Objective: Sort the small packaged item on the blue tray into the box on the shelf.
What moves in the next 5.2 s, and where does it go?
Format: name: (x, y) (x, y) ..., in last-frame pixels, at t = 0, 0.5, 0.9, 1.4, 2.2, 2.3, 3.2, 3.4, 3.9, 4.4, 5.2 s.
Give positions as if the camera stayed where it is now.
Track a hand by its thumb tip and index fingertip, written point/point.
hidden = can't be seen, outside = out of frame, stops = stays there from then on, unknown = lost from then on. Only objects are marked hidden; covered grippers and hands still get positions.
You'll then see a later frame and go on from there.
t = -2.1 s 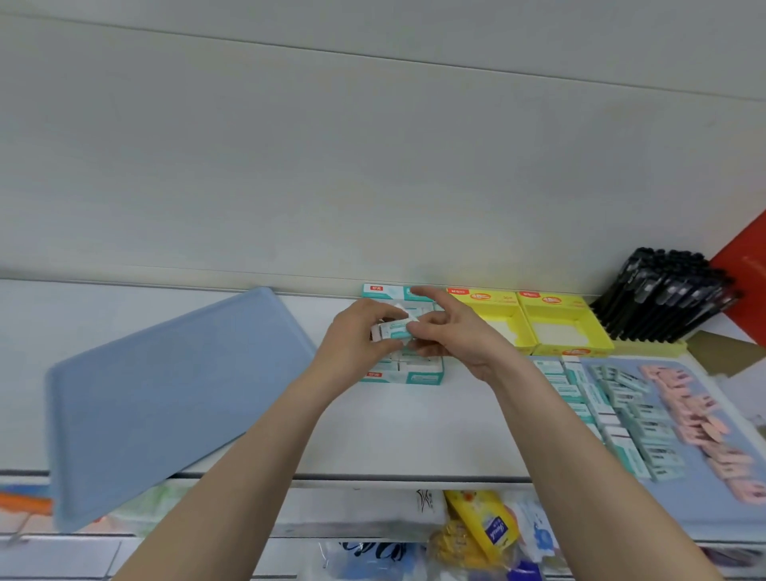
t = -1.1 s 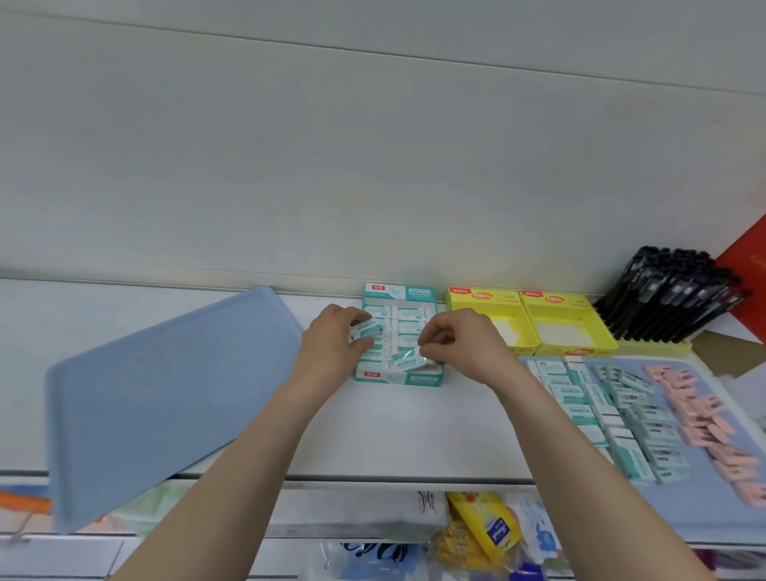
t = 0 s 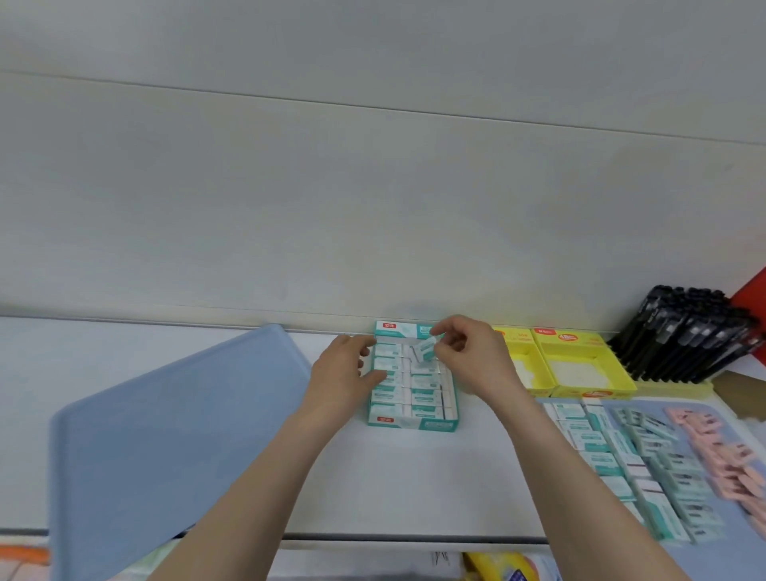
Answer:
teal and white packaged eraser: (426, 349) (391, 359) (386, 353) (391, 348) (391, 348) (391, 348) hidden hidden hidden hidden hidden
bunch of teal and white packaged erasers: hidden hidden hidden hidden (596, 460) (598, 459) (415, 357) (376, 351) (371, 347) (354, 337) (351, 349)
teal and white packaged eraser: hidden hidden hidden hidden (621, 449) (615, 443) (475, 355) (435, 348) (422, 349) hidden hidden
teal and white packaged eraser: hidden hidden hidden hidden hidden hidden hidden hidden hidden (423, 333) (390, 361)
left hand: (383, 367)/(377, 337) (377, 367)/(381, 339) (374, 369)/(379, 344) (375, 371)/(381, 341) (612, 477)/(586, 439) (611, 471)/(585, 435) (416, 364)/(416, 342) (377, 360)/(376, 345) (375, 352)/(369, 341) (363, 337)/(365, 331) (358, 356)/(361, 330)
right hand: (442, 348)/(431, 337) (408, 352)/(403, 347) (398, 347)/(396, 336) (478, 357)/(471, 351) (628, 463)/(628, 427) (627, 463)/(623, 429) (490, 355)/(488, 346) (451, 344)/(446, 338) (439, 346)/(436, 345) (423, 332)/(429, 321) (394, 361)/(399, 349)

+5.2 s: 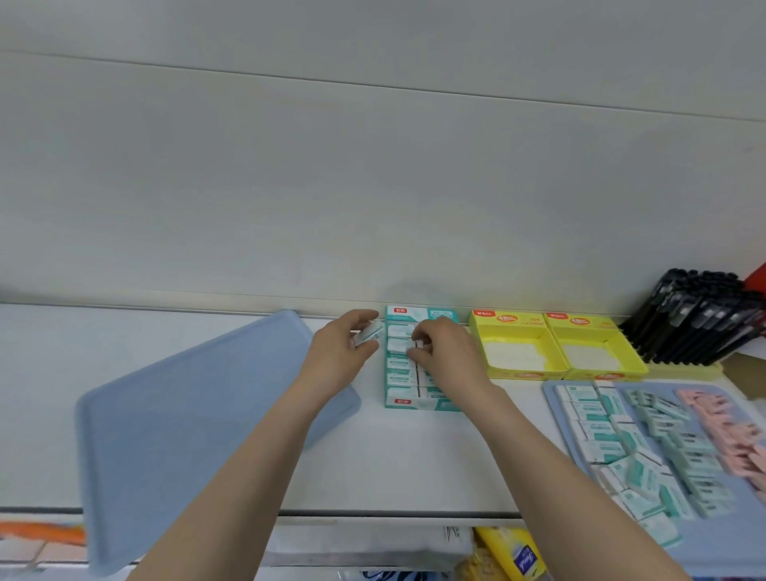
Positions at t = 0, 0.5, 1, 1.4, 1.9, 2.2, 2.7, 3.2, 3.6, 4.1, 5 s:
bunch of teal and white packaged erasers: (367, 333) (404, 333) (406, 342) stops
teal and white packaged eraser: hidden (460, 326) (436, 362) (433, 347) stops
bunch of teal and white packaged erasers: hidden hidden hidden hidden hidden hidden (632, 486) (638, 504) (625, 472) (600, 442) (579, 405)
teal and white packaged eraser: hidden hidden hidden hidden hidden hidden hidden (646, 466) (659, 437) (628, 408) (616, 385)
left hand: (374, 341)/(376, 315) (410, 347)/(412, 316) (398, 343)/(405, 325) (397, 342)/(404, 324) (395, 343)/(403, 326) (395, 346)/(402, 328) (538, 412)/(543, 392) (666, 542)/(625, 442) (650, 496)/(612, 429) (621, 476)/(593, 402) (585, 400)/(579, 376)
right hand: (409, 345)/(413, 334) (466, 324)/(465, 312) (447, 356)/(441, 349) (444, 361)/(436, 344) (451, 347)/(442, 336) (453, 347)/(440, 338) (676, 434)/(624, 415) (653, 482)/(648, 455) (661, 451)/(658, 428) (644, 410)/(633, 394) (631, 385)/(623, 376)

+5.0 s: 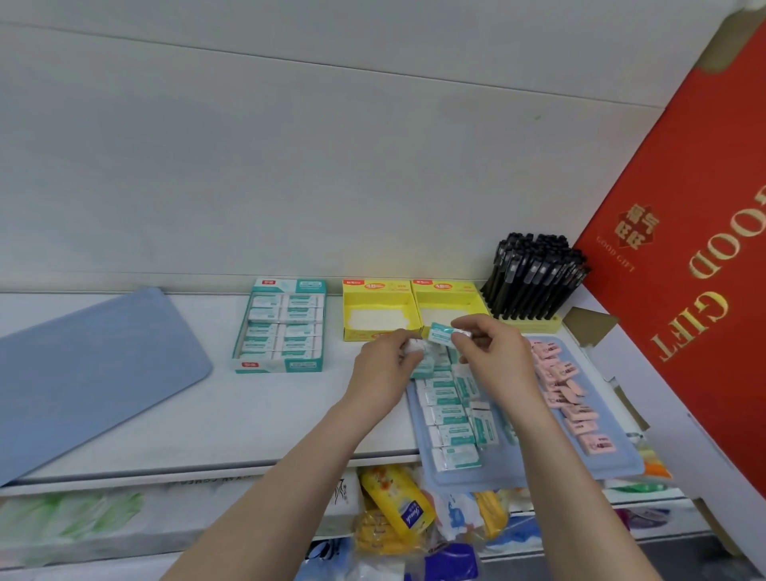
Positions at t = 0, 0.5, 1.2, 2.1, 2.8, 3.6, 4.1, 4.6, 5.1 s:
bunch of teal and white packaged erasers: (419, 357) (287, 295) (216, 307) (243, 298) (247, 294) (229, 291) (261, 319) (263, 338) (265, 340)
teal and white packaged eraser: (448, 335) (356, 314) (267, 328) (252, 326) hidden hidden hidden hidden hidden
teal and white packaged eraser: hidden hidden hidden hidden (267, 312) (256, 339) hidden hidden hidden
teal and white packaged eraser: hidden hidden hidden hidden hidden hidden (301, 299) (324, 334) (336, 345)
left hand: (422, 351)/(421, 331) (281, 290)/(283, 280) (209, 290)/(210, 287) (226, 292)/(236, 277) (239, 299)/(243, 282) (218, 294)/(222, 279) (269, 321)/(276, 307) (270, 340)/(277, 319) (271, 341)/(277, 321)
right hand: (456, 334)/(451, 326) (369, 317)/(367, 310) (272, 327)/(270, 316) (308, 315)/(306, 300) (275, 308)/(276, 297) (261, 342)/(253, 332) (305, 296)/(306, 285) (317, 334)/(313, 322) (346, 345)/(341, 338)

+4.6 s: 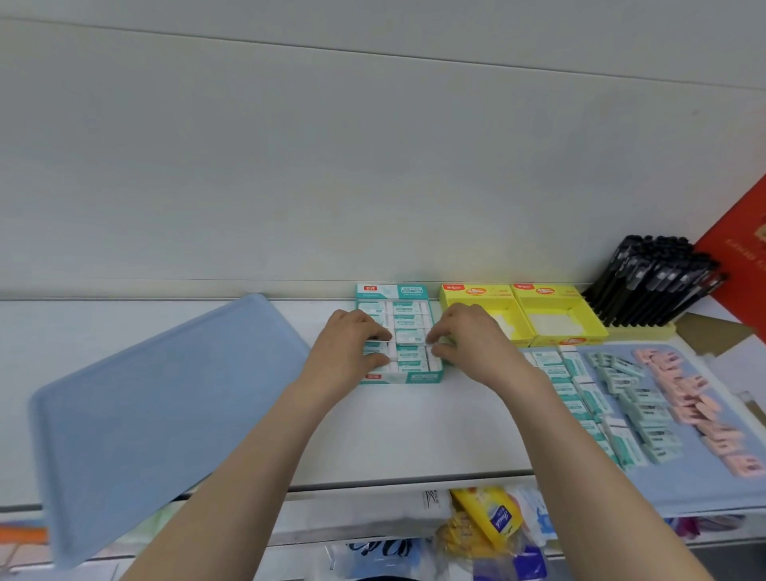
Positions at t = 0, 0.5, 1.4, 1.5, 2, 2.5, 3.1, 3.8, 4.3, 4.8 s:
teal and white packaged eraser: (438, 344) (450, 355) (411, 351) (412, 351) hidden hidden hidden hidden hidden hidden
bunch of teal and white packaged erasers: hidden hidden (547, 362) (547, 362) (547, 362) (548, 364) (544, 364) (518, 337) (345, 320) (350, 324)
teal and white packaged eraser: hidden hidden (572, 362) (572, 362) (580, 362) (587, 362) (575, 361) (580, 328) (413, 356) (374, 357)
left hand: (386, 351)/(389, 328) (386, 351)/(388, 330) (383, 352)/(385, 333) (383, 351)/(386, 332) (429, 350)/(438, 335) (544, 375)/(538, 353) (560, 380)/(543, 355) (525, 342)/(514, 336) (342, 322)/(344, 315) (343, 316)/(348, 311)
right hand: (433, 344)/(424, 330) (463, 356)/(453, 348) (413, 350)/(409, 335) (413, 349)/(409, 335) (586, 347)/(578, 341) (581, 364)/(586, 361) (577, 364)/(572, 356) (571, 328)/(563, 293) (419, 350)/(411, 341) (381, 353)/(377, 354)

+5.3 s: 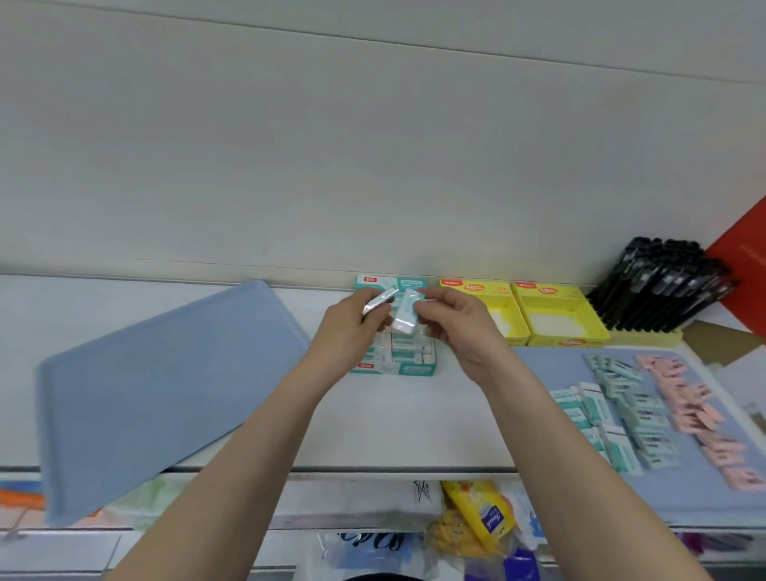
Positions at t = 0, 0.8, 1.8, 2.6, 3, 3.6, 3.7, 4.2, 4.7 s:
teal and white packaged eraser: (407, 311) (406, 344) hidden hidden hidden hidden hidden hidden hidden
bunch of teal and white packaged erasers: hidden hidden (559, 404) (559, 404) (559, 404) (563, 402) (567, 405) (553, 376) (384, 310)
bunch of teal and white packaged erasers: hidden hidden (594, 405) (594, 405) (594, 405) (589, 398) (588, 392) (604, 366) (450, 298)
left hand: (381, 302)/(389, 299) (365, 299)/(371, 293) (359, 316)/(359, 288) (365, 323)/(368, 295) (537, 408)/(540, 382) (575, 422)/(561, 383) (572, 421)/(565, 392) (560, 373)/(552, 364) (394, 315)/(387, 302)
right hand: (415, 307)/(415, 295) (415, 352)/(403, 341) (397, 307)/(392, 295) (453, 326)/(442, 314) (618, 403)/(602, 371) (594, 413)/(570, 372) (590, 416)/(571, 367) (592, 369)/(602, 355) (448, 300)/(454, 292)

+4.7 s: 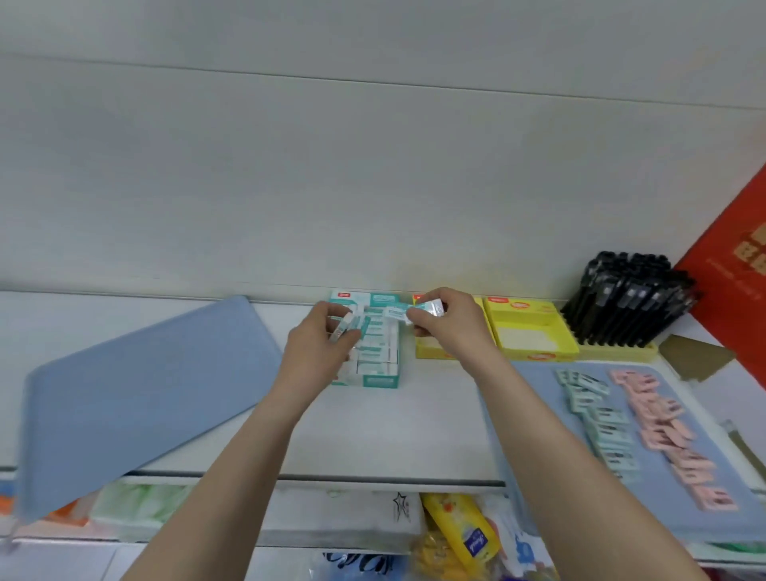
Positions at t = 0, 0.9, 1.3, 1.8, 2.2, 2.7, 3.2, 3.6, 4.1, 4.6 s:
bunch of teal and white packaged erasers: (346, 322) (304, 309) (314, 308) (318, 309) (317, 309) (342, 312) (336, 339) stops
bunch of teal and white packaged erasers: (413, 311) (344, 327) (351, 316) (369, 326) (377, 326) hidden hidden hidden (376, 326) (376, 326)
left hand: (355, 327)/(349, 315) (302, 307)/(307, 299) (322, 312)/(326, 302) (320, 310)/(325, 306) (312, 308)/(320, 296) (326, 310)/(333, 296) (322, 337)/(326, 312) (319, 336)/(326, 309) (315, 338)/(328, 317) (452, 397)/(464, 373)
right hand: (410, 313)/(417, 305) (349, 328)/(348, 317) (347, 298)/(344, 296) (369, 331)/(371, 321) (388, 328)/(389, 318) (366, 309)/(368, 302) (344, 345)/(349, 328) (342, 338)/(345, 325) (391, 332)/(392, 318) (559, 413)/(546, 388)

